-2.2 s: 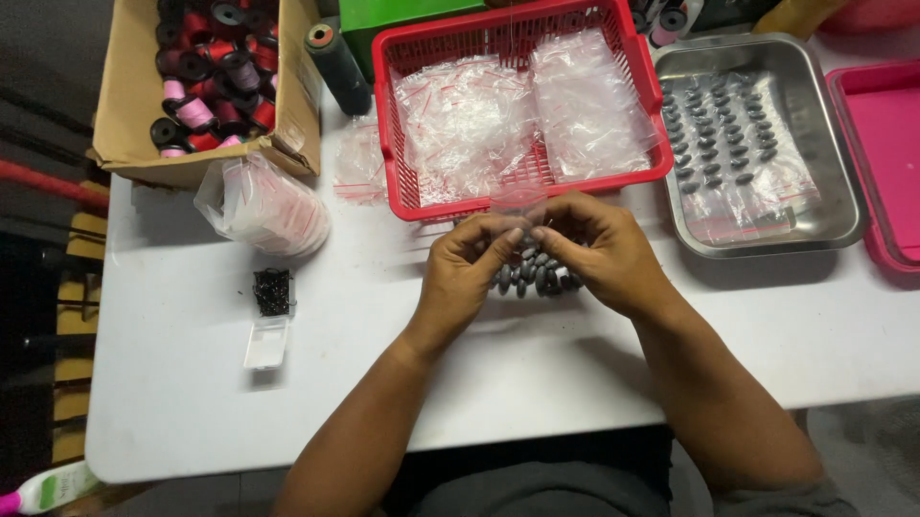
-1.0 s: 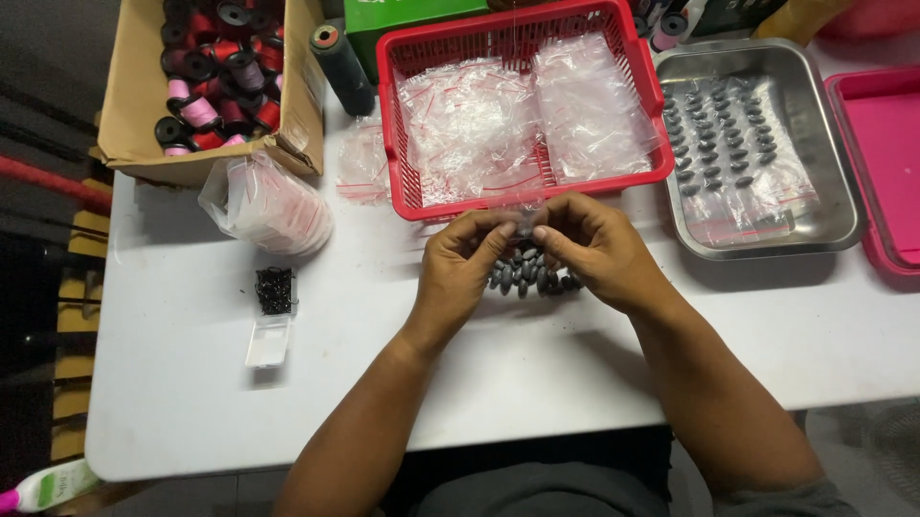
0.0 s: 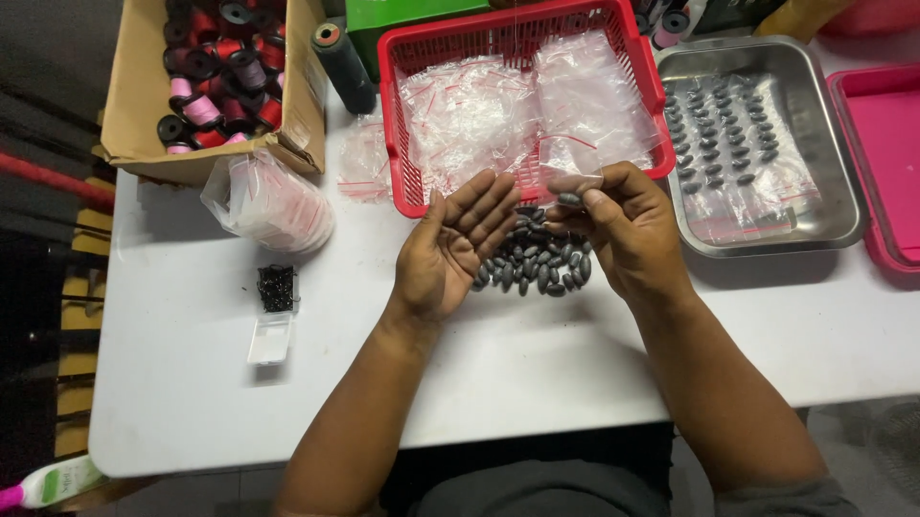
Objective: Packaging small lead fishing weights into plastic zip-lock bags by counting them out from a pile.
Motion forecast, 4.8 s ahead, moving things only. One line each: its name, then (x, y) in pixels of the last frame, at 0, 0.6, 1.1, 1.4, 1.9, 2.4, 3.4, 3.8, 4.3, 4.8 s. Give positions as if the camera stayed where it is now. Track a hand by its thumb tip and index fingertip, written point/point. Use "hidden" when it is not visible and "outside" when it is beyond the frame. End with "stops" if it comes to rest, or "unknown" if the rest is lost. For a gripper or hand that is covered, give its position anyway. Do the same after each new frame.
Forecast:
small clear zip-lock bag with lead weights: (561, 192) (520, 203) (522, 211) stops
left hand: (438, 191)/(493, 171) (512, 225)/(510, 213) (516, 224)/(514, 212) (507, 230)/(508, 217) (506, 227)/(507, 214) (507, 224)/(508, 215) (516, 235)/(508, 214) (512, 223)/(513, 214) (506, 220)/(513, 223) (503, 219)/(510, 218)
right hand: (591, 194)/(588, 190) (544, 222)/(538, 218) (542, 221)/(541, 211) (541, 222)/(541, 212) (538, 219)/(532, 209) (534, 223)/(533, 213) (546, 210)/(536, 211) (531, 223)/(527, 216) (541, 216)/(532, 211) (540, 215)/(532, 209)

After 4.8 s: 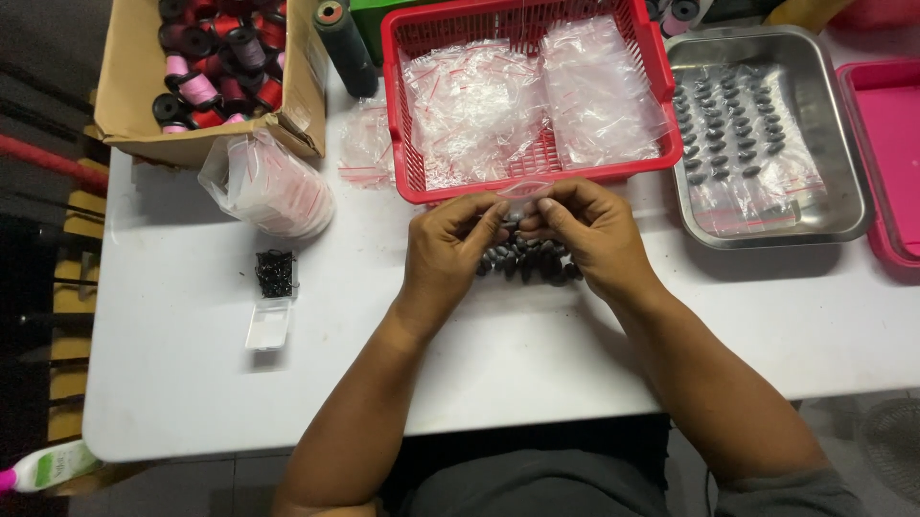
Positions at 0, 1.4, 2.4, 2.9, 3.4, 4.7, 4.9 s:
small clear zip-lock bag with lead weights: (525, 203) (519, 206) (520, 211) (517, 213) (526, 221) (528, 230) (528, 230)
left hand: (506, 204)/(513, 204) (517, 223)/(513, 203) (497, 201)/(509, 200) (498, 204)/(508, 209) (511, 214)/(515, 211) stops
right hand: (543, 202)/(534, 196) (534, 212)/(531, 204) (543, 204)/(532, 207) (516, 227)/(515, 219) (539, 208)/(525, 207) (542, 213)/(536, 208) (540, 212)/(534, 209)

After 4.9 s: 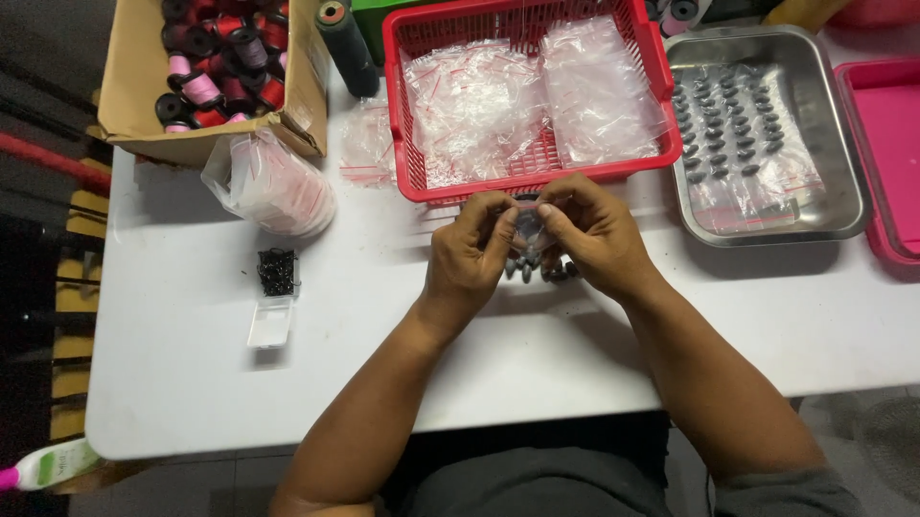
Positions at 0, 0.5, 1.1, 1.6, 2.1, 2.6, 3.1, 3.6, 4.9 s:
small clear zip-lock bag with lead weights: (529, 227) (529, 226) (529, 223) (529, 218) (495, 190) (536, 208) (542, 219) stops
left hand: (514, 211)/(520, 208) (515, 212)/(521, 207) (516, 210)/(520, 207) (513, 208)/(514, 205) (490, 198)/(489, 193) (533, 224)/(538, 205) (529, 216)/(527, 216) (526, 214)/(524, 214) (526, 214)/(530, 204)

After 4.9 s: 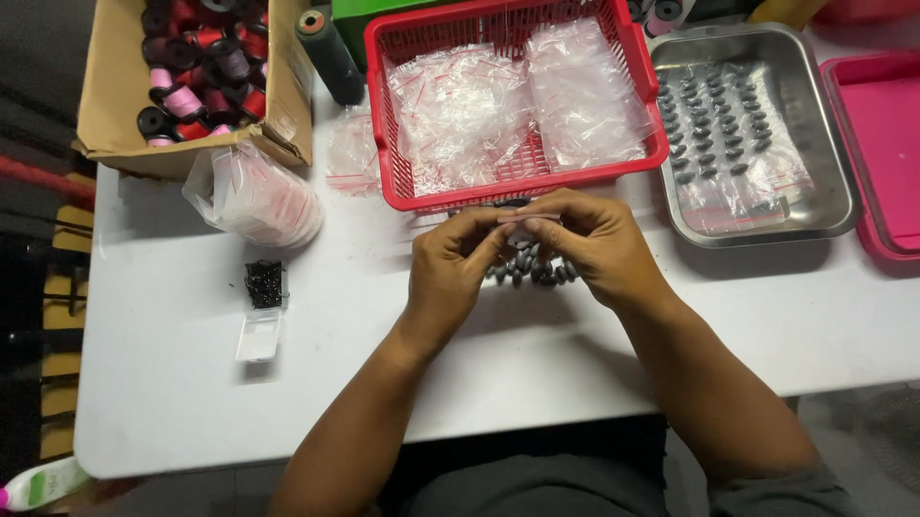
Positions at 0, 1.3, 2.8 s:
small clear zip-lock bag with lead weights: (523, 227) (520, 224) (551, 267)
left hand: (514, 223)/(517, 212) (504, 219)/(508, 214) (538, 266)/(547, 245)
right hand: (522, 226)/(517, 214) (537, 215)/(536, 208) (544, 277)/(545, 263)

